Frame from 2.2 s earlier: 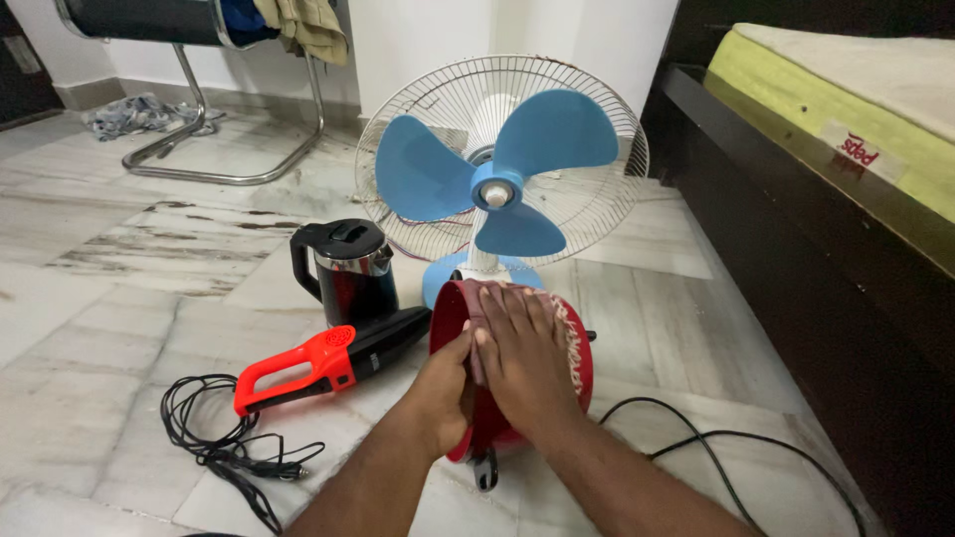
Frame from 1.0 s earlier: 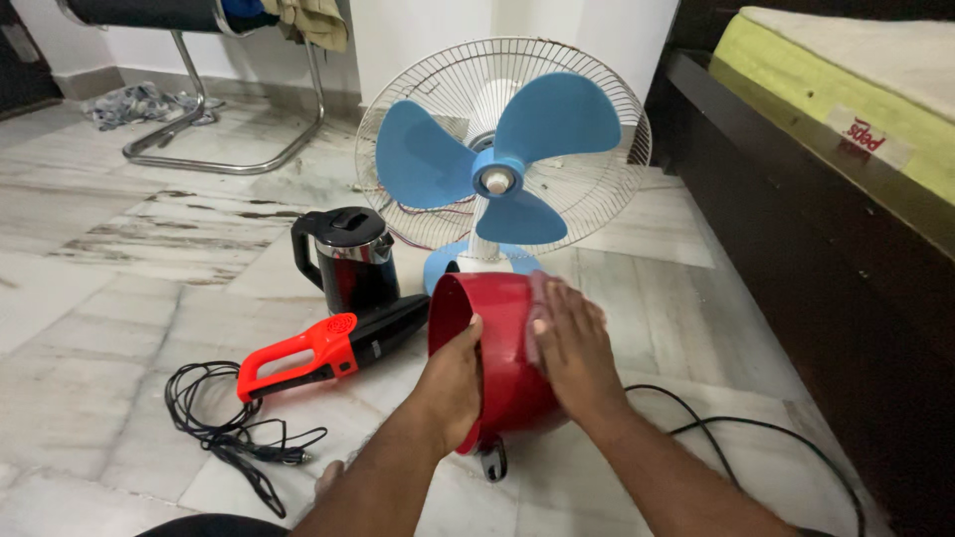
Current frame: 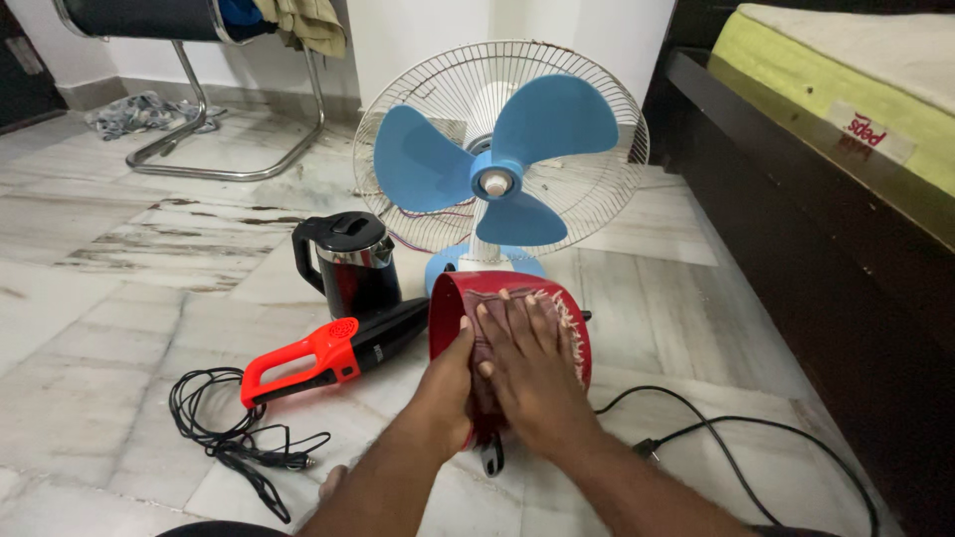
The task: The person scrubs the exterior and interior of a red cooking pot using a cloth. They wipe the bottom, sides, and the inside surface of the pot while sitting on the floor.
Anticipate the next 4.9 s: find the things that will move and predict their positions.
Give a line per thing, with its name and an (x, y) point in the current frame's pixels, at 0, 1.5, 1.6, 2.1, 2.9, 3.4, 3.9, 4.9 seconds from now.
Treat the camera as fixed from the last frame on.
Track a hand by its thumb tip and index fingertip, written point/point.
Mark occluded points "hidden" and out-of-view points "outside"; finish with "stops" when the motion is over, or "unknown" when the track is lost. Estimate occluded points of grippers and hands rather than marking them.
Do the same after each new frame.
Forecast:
red cooking pot: (507, 357) (518, 358) (516, 356) (530, 359) (525, 356) (518, 356) (510, 359) (508, 356)
mauve fringed cloth: (518, 343) (562, 305) (554, 305) (567, 301) (576, 311) (569, 319) (568, 324) (542, 333)
left hand: (467, 320)/(508, 327) (499, 339)/(512, 319) (503, 340)/(512, 321) (526, 357)/(548, 339) (515, 346)/(533, 326) (496, 336)/(519, 320) (483, 330)/(517, 320) (478, 322)/(512, 318)
right hand: (487, 366)/(488, 310) (560, 296)/(557, 274) (537, 297)/(530, 266) (569, 280)/(562, 274) (558, 305)/(562, 269) (557, 327)/(575, 288) (549, 326)/(564, 285) (516, 355)/(522, 301)

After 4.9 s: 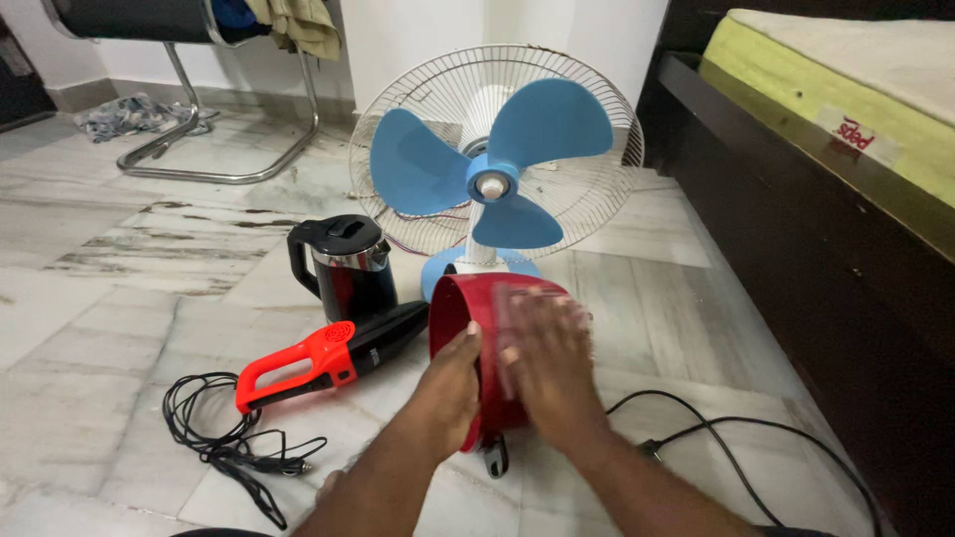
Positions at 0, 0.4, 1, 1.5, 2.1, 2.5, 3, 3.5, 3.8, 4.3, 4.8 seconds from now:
red cooking pot: (504, 358) (507, 358) (508, 355) (499, 355) (503, 354) (502, 353) (503, 356) (517, 352) (519, 352) stops
mauve fringed cloth: (537, 336) (526, 343) (523, 346) (512, 348) (515, 348) (556, 324) (550, 307) (561, 306) (552, 311) (553, 294) (559, 293)
left hand: (474, 324)/(508, 320) (476, 323)/(507, 343) (469, 319)/(502, 337) (463, 324)/(495, 328) (466, 325)/(497, 329) (483, 333)/(510, 346) (488, 338)/(502, 336) (496, 341)/(508, 336) (507, 351)/(519, 342) (512, 348)/(528, 357) (531, 355)/(547, 358)
right hand: (512, 357)/(518, 304) (490, 375)/(499, 312) (477, 391)/(489, 323) (480, 389)/(491, 328) (473, 391)/(487, 325) (535, 339)/(549, 292) (546, 301)/(546, 276) (555, 305)/(559, 275) (532, 313)/(537, 273) (549, 277)/(542, 265) (560, 277)/(547, 265)

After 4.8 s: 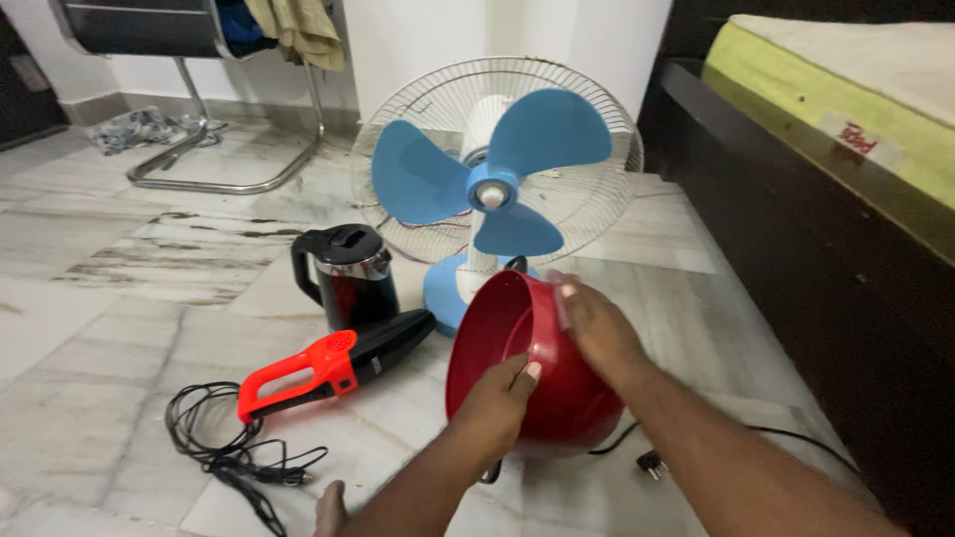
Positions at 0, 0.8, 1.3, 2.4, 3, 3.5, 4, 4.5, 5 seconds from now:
red cooking pot: (533, 364) (524, 362) (518, 363) (511, 365) (504, 363) (500, 358) (516, 362) (503, 357) (498, 354)
mauve fringed cloth: (566, 301) (548, 334) (538, 340) (568, 335) (554, 340) (550, 338) (531, 344) (514, 339) (512, 349)
left hand: (538, 364)/(555, 367) (500, 340)/(526, 347) (485, 342)/(507, 360) (502, 355)/(520, 349) (491, 346)/(518, 348) (470, 335)/(503, 338) (486, 351)/(517, 350) (468, 338)/(493, 345) (470, 327)/(491, 335)
right hand: (567, 285)/(554, 274) (513, 352)/(520, 305) (501, 368)/(506, 310) (543, 346)/(565, 299) (514, 364)/(537, 310) (517, 369)/(535, 311) (489, 376)/(503, 315) (484, 359)/(486, 303) (477, 382)/(485, 319)

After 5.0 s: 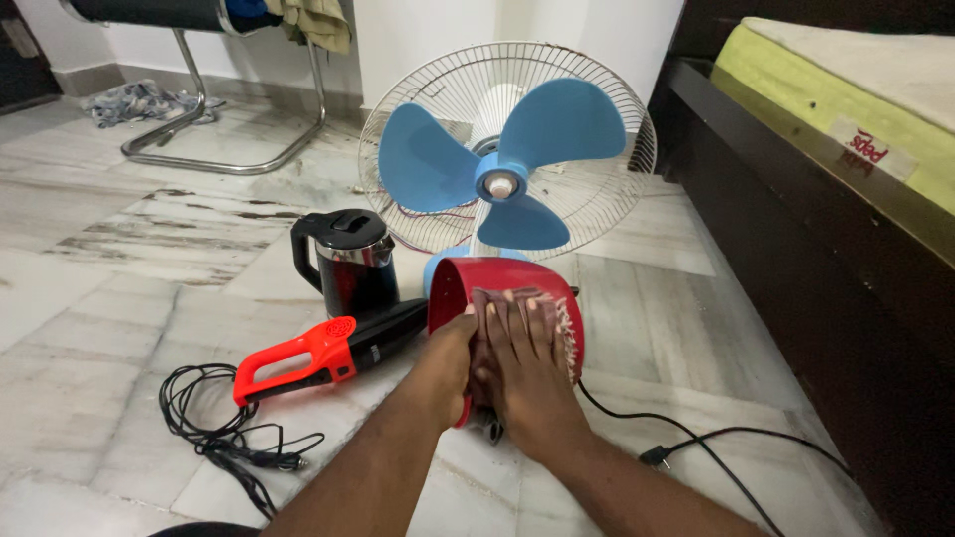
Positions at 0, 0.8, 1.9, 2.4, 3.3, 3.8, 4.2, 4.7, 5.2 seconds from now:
red cooking pot: (503, 342) (503, 339) (516, 337) (512, 343) (506, 339) (517, 346) (524, 345) stops
mauve fringed cloth: (519, 337) (550, 324) (567, 317) (568, 328) (519, 336) (541, 327) (573, 317) (582, 320) (572, 320)
left hand: (476, 312)/(496, 322) (472, 311)/(499, 321) (491, 318)/(502, 342) (487, 322)/(506, 338) (463, 319)/(483, 349) (485, 327)/(510, 345) (503, 338)/(527, 357) (502, 338)/(528, 359) (506, 331)/(517, 318)
right hand: (482, 369)/(494, 305) (525, 341)/(559, 289) (558, 317)/(580, 279) (568, 328)/(585, 293) (483, 381)/(488, 320) (510, 353)/(516, 302) (569, 318)/(575, 280) (583, 317)/(593, 287) (550, 331)/(560, 288)

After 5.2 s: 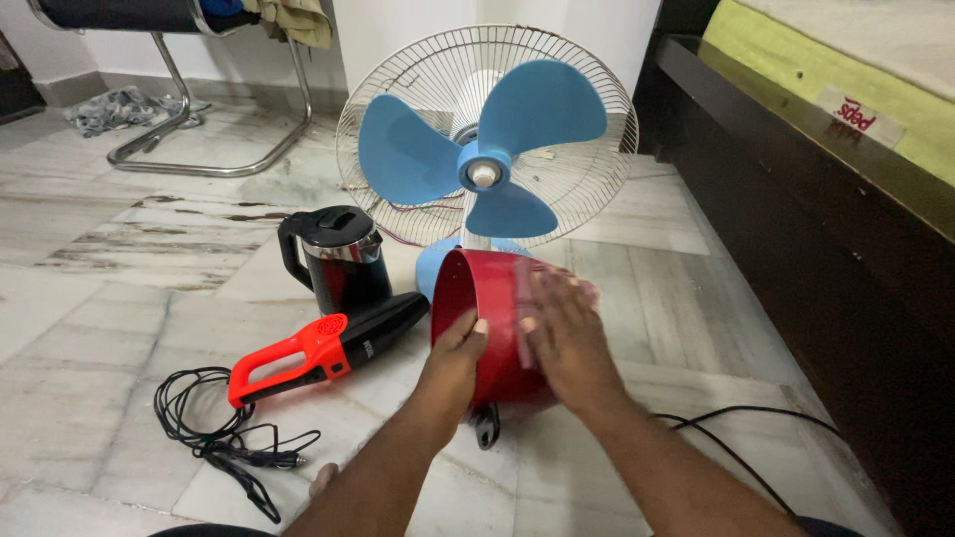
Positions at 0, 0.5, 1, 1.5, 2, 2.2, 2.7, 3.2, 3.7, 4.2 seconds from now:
red cooking pot: (506, 334) (487, 344) (483, 335) (479, 323) (476, 324) (480, 321) (475, 323) (493, 339) (495, 344) (482, 357)
mauve fringed cloth: (551, 309) (512, 317) (515, 322) (518, 332) (514, 331) (494, 319) (523, 328) (549, 308) (543, 307) (524, 321)
left hand: (483, 324)/(497, 310) (458, 324)/(448, 273) (462, 325)/(423, 292) (463, 362)/(468, 352) (468, 354)/(472, 359) (462, 351)/(469, 354) (467, 337)/(477, 318) (485, 314)/(501, 324) (494, 318)/(503, 340) (479, 312)/(496, 310)
right hand: (529, 322)/(539, 278) (484, 358)/(490, 301) (480, 375)/(478, 319) (508, 366)/(495, 315) (502, 377)/(491, 317) (495, 389)/(458, 332) (501, 382)/(512, 301) (553, 302)/(561, 269) (545, 297)/(537, 271) (518, 326)/(524, 288)

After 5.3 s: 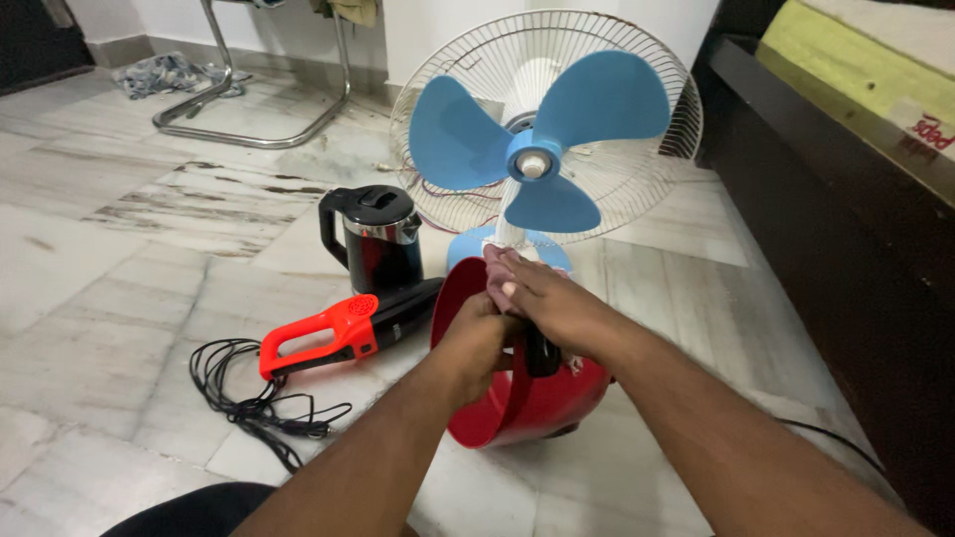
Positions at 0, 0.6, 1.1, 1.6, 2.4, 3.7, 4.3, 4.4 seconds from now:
red cooking pot: (518, 355) (510, 342) (508, 341) (509, 342) (508, 341) (512, 340) (522, 336) (520, 337)
mauve fringed cloth: (507, 282) (561, 303) (556, 305) (551, 311) (549, 308) (558, 297) (586, 317) (583, 324)
left hand: (531, 316)/(540, 303) (520, 298)/(531, 290) (507, 294)/(520, 284) (496, 291)/(508, 285) (503, 290)/(526, 285) (504, 293)/(517, 284) (513, 298)/(525, 298) (507, 292)/(521, 301)
right hand: (506, 285)/(498, 253) (560, 311)/(564, 272) (548, 327)/(556, 280) (541, 335)/(550, 288) (549, 294)/(533, 257) (556, 312)/(550, 264) (583, 314)/(604, 289) (570, 325)/(605, 290)

